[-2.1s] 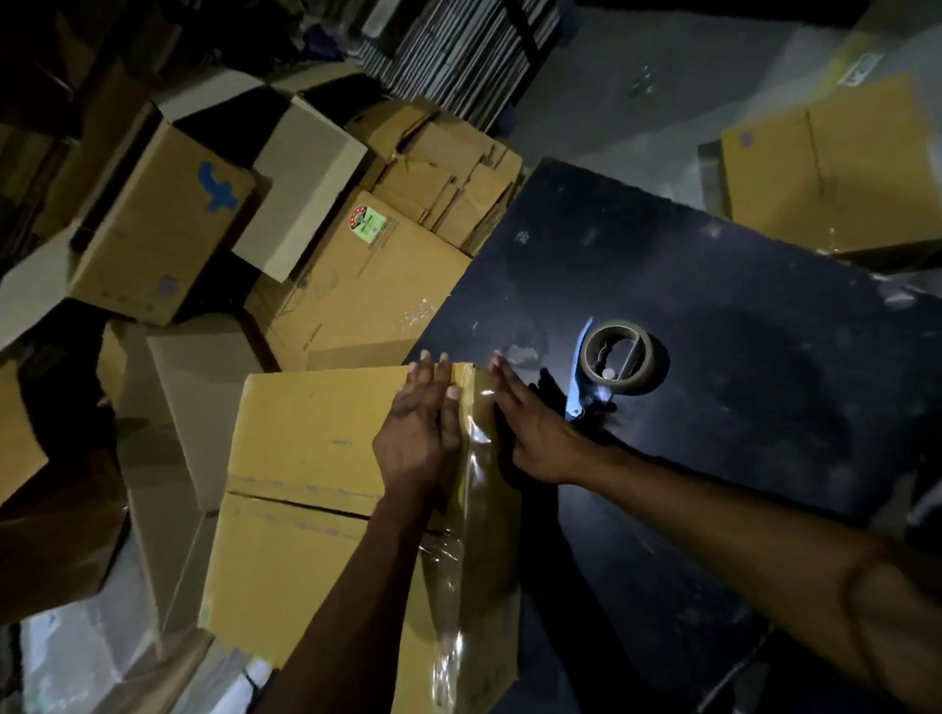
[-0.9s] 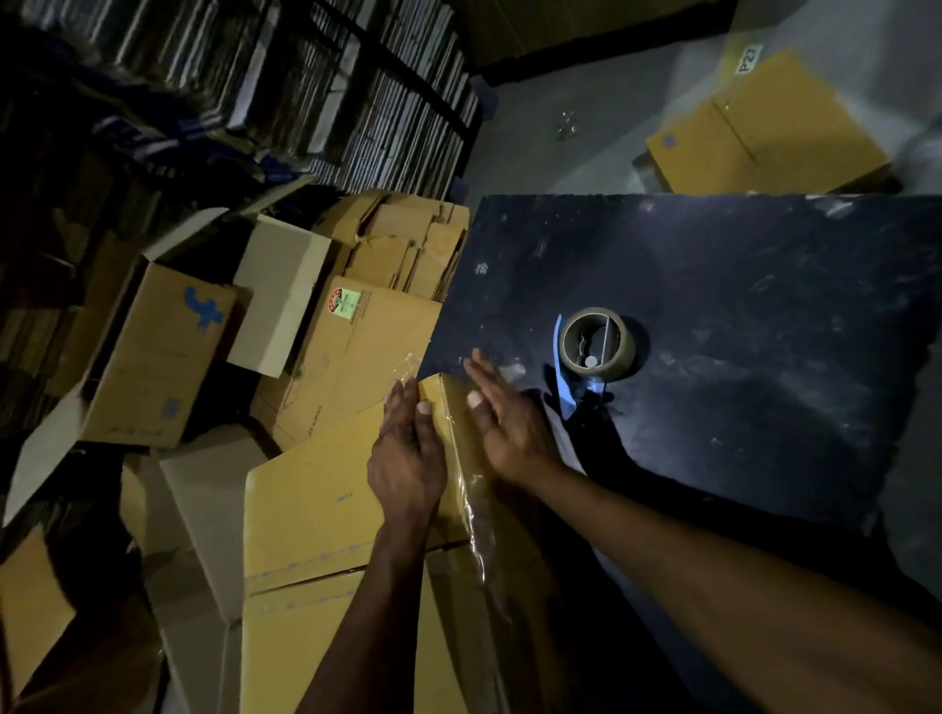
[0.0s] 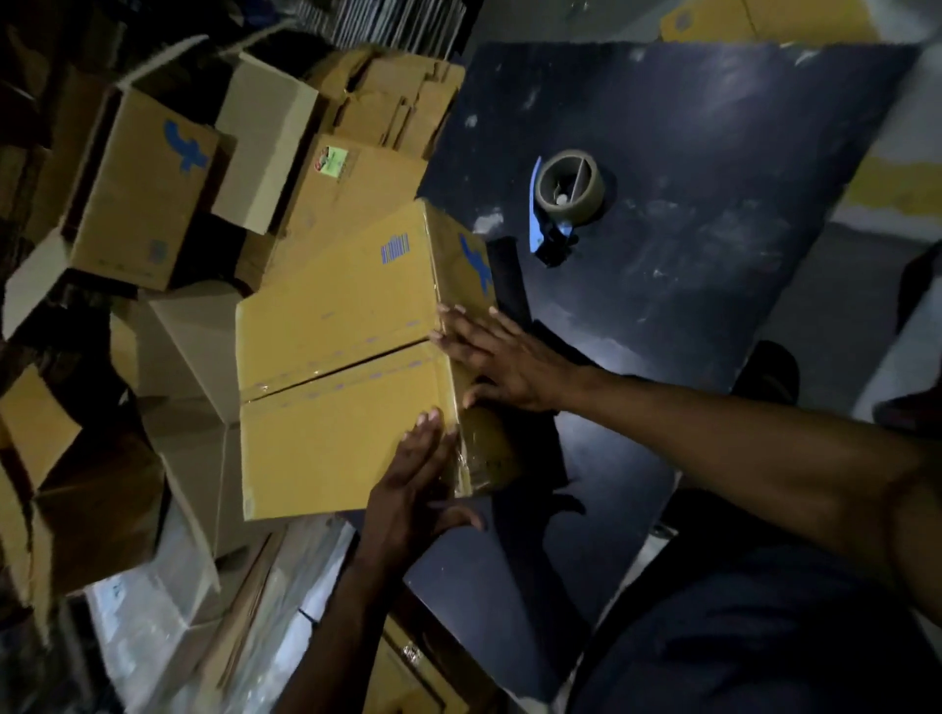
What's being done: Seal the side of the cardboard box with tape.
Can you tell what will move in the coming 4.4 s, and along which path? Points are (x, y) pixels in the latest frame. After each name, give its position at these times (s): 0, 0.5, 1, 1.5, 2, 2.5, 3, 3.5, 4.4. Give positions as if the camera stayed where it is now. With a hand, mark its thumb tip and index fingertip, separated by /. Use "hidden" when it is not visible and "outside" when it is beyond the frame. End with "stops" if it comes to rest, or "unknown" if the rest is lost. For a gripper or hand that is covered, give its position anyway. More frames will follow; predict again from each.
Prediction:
closed yellow-brown cardboard box: (375, 365) (377, 340) (377, 345) (375, 350) (375, 351) (369, 347) (355, 364) (377, 457) (371, 454)
left hand: (484, 505)/(450, 420) (494, 387)/(450, 325) (492, 366)/(444, 315) (468, 345)/(447, 320) (492, 398)/(444, 340) (480, 365)/(449, 336) (462, 418)/(454, 399) (374, 549)/(375, 556) (484, 512)/(461, 494)
right hand: (459, 393)/(438, 324) (466, 340)/(447, 277) (499, 344)/(496, 314) (514, 357)/(509, 333) (501, 393)/(507, 335) (487, 362)/(498, 343) (496, 427)/(501, 389) (392, 366)/(395, 300) (512, 432)/(483, 421)

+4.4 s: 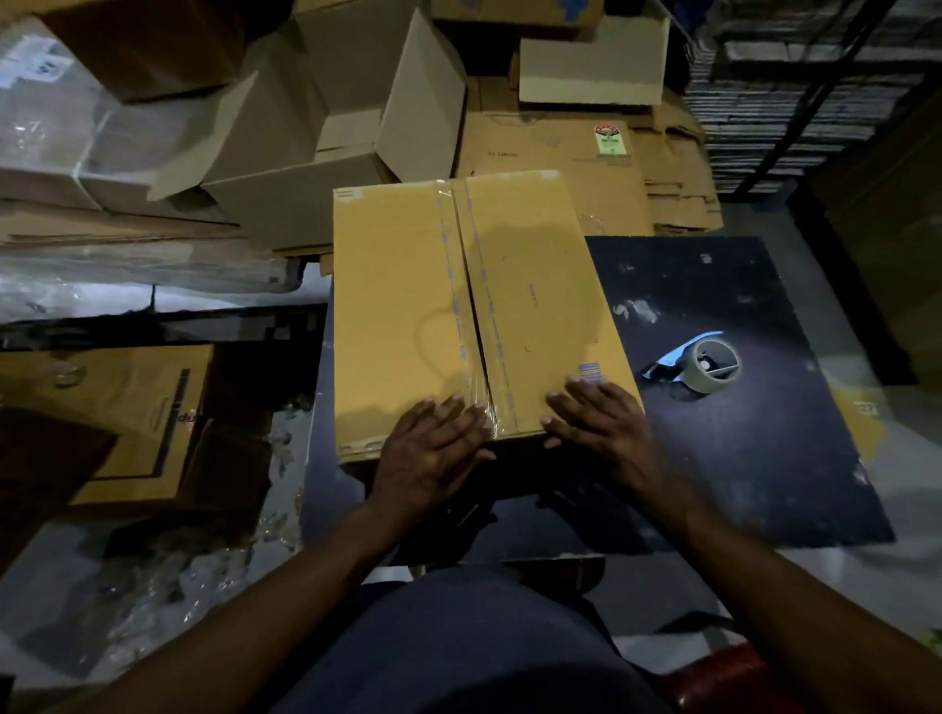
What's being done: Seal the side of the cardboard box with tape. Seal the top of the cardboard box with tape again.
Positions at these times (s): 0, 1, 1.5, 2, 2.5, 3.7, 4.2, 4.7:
closed yellow-brown cardboard box: (474, 324) (444, 295) (409, 338) (408, 358) (484, 335) (467, 310) (475, 298) (475, 298)
blue tape dispenser with tape roll: (702, 364) (702, 364) (702, 364) (702, 364) (702, 364) (681, 390) (671, 440) (572, 488)
left hand: (485, 440)/(485, 414) (473, 396)/(465, 374) (406, 366)/(399, 352) (544, 398)/(497, 351) (483, 430)/(435, 395) (588, 401)/(573, 364) (554, 441)/(604, 450) (489, 475)/(503, 474)
right hand: (557, 429)/(550, 402) (539, 395)/(541, 378) (428, 421)/(453, 423) (539, 309)/(542, 269) (551, 452)/(529, 403) (691, 376)/(685, 363) (686, 441)/(673, 404) (580, 511)/(549, 435)

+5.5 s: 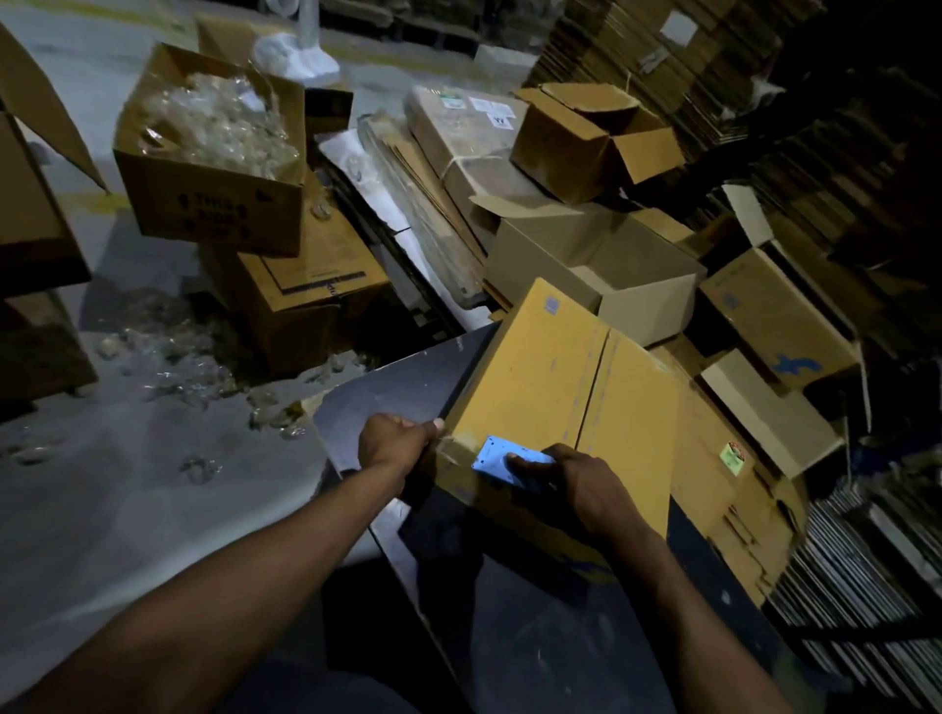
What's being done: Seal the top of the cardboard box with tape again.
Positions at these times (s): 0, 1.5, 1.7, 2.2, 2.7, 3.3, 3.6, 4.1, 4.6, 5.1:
closed yellow-brown cardboard box: (567, 420) (567, 420) (561, 413) (572, 423) (572, 428) (548, 419) (543, 413) (536, 413) (529, 408) (530, 404)
blue tape dispenser with tape roll: (527, 471) (512, 464) (509, 464) (556, 498) (598, 520) (568, 507) (570, 517) (639, 565) (640, 573) (698, 617)
left hand: (445, 420)/(419, 446) (413, 456)/(394, 482) (469, 469)/(465, 428) (466, 458)/(480, 441) (474, 481)/(478, 446) (476, 470)/(502, 462) (478, 458)/(497, 452) (463, 468)/(494, 452) (546, 556)/(574, 520) (545, 557)/(577, 519)
right hand: (520, 485)/(511, 442) (512, 470)/(495, 443) (507, 459)/(503, 448) (552, 491)/(553, 486) (600, 515)/(616, 510) (579, 503)/(558, 483) (593, 533)/(563, 498) (628, 549)/(665, 573) (645, 582)/(627, 554) (687, 618)/(683, 596)

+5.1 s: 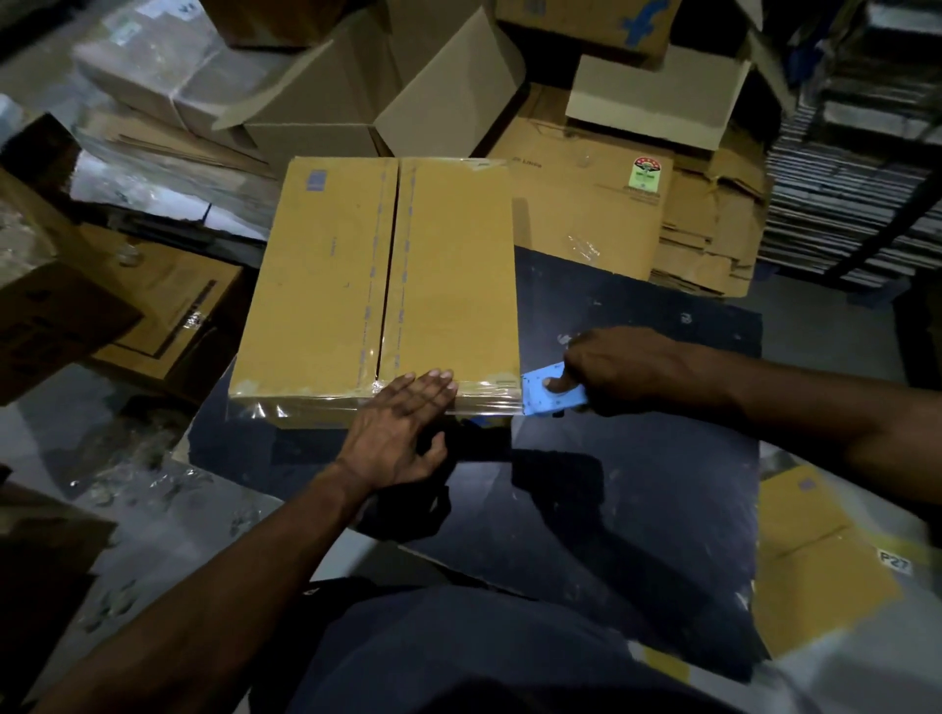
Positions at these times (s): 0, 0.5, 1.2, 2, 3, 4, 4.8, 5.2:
closed yellow-brown cardboard box: (383, 291) (390, 295) (436, 292) (450, 316) (433, 312) (439, 315) (437, 321) (440, 312)
blue tape dispenser with tape roll: (568, 389) (598, 399) (566, 408) (601, 447) (627, 438) stops
left hand: (440, 427)/(448, 373) (440, 427)/(448, 371) (501, 420)/(522, 385) (490, 389)/(533, 384) (556, 340)/(568, 331) (563, 344)/(584, 337) stops
right hand: (569, 393)/(564, 373) (584, 392)/(610, 389) (583, 409)/(564, 393) (604, 433)/(594, 420) (542, 462)/(569, 419) (509, 403)/(548, 372) (586, 354)/(578, 354) (577, 361)/(588, 353)

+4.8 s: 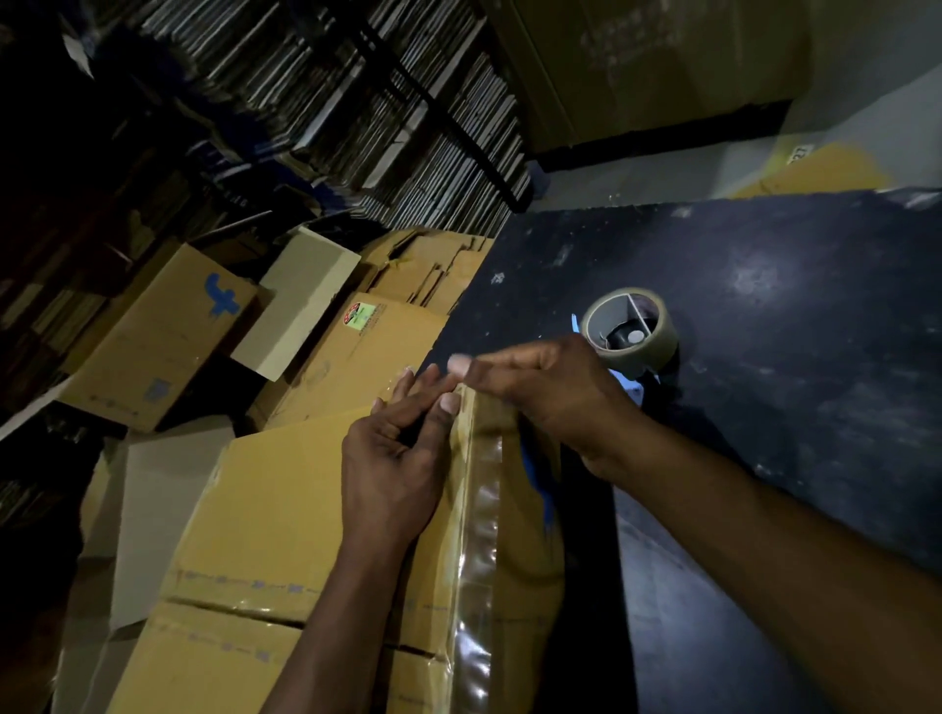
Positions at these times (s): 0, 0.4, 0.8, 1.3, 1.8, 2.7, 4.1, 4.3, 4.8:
closed yellow-brown cardboard box: (353, 618) (351, 603) (351, 600) (341, 602) (332, 582) (323, 597) (311, 608) (302, 632) (291, 641)
left hand: (450, 393)/(451, 360) (451, 392)/(450, 360) (443, 393)/(446, 367) (442, 385)/(445, 362) (414, 347)/(408, 335) (409, 346)/(408, 333) outside/(398, 644) outside/(395, 639) outside/(402, 642)
right hand: (454, 353)/(464, 372) (487, 385)/(480, 368) (494, 383)/(479, 364) (467, 417)/(472, 351) (465, 384)/(481, 327) (466, 450)/(477, 366) (422, 690)/(377, 570) (427, 695)/(377, 572) (543, 599)/(399, 551)

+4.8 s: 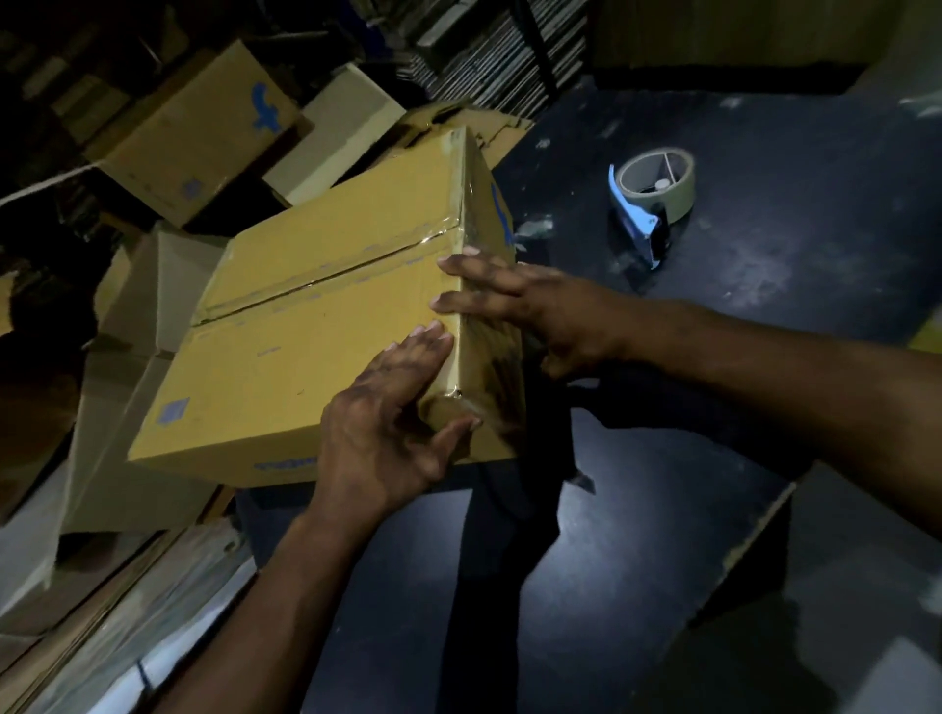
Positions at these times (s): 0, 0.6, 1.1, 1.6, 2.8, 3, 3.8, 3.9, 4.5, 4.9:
closed yellow-brown cardboard box: (353, 317) (352, 325) (360, 324) (364, 318) (349, 343) (350, 335) (345, 318) (343, 315) (381, 331) (358, 303)
left hand: (473, 408)/(439, 328) (509, 412)/(419, 306) (490, 375)/(416, 320) (472, 432)/(443, 359) (368, 504)/(348, 482) (329, 494)/(316, 476) (386, 429)/(376, 422) (393, 439)/(378, 440) (223, 333)/(226, 380) (192, 305)/(191, 357)
right hand: (536, 358)/(442, 282) (550, 445)/(438, 286) (505, 441)/(452, 280) (459, 386)/(449, 301) (400, 400)/(387, 385) (402, 401)/(384, 386) (468, 338)/(437, 329) (472, 357)/(447, 347) (402, 208)/(430, 172) (378, 169)/(408, 163)

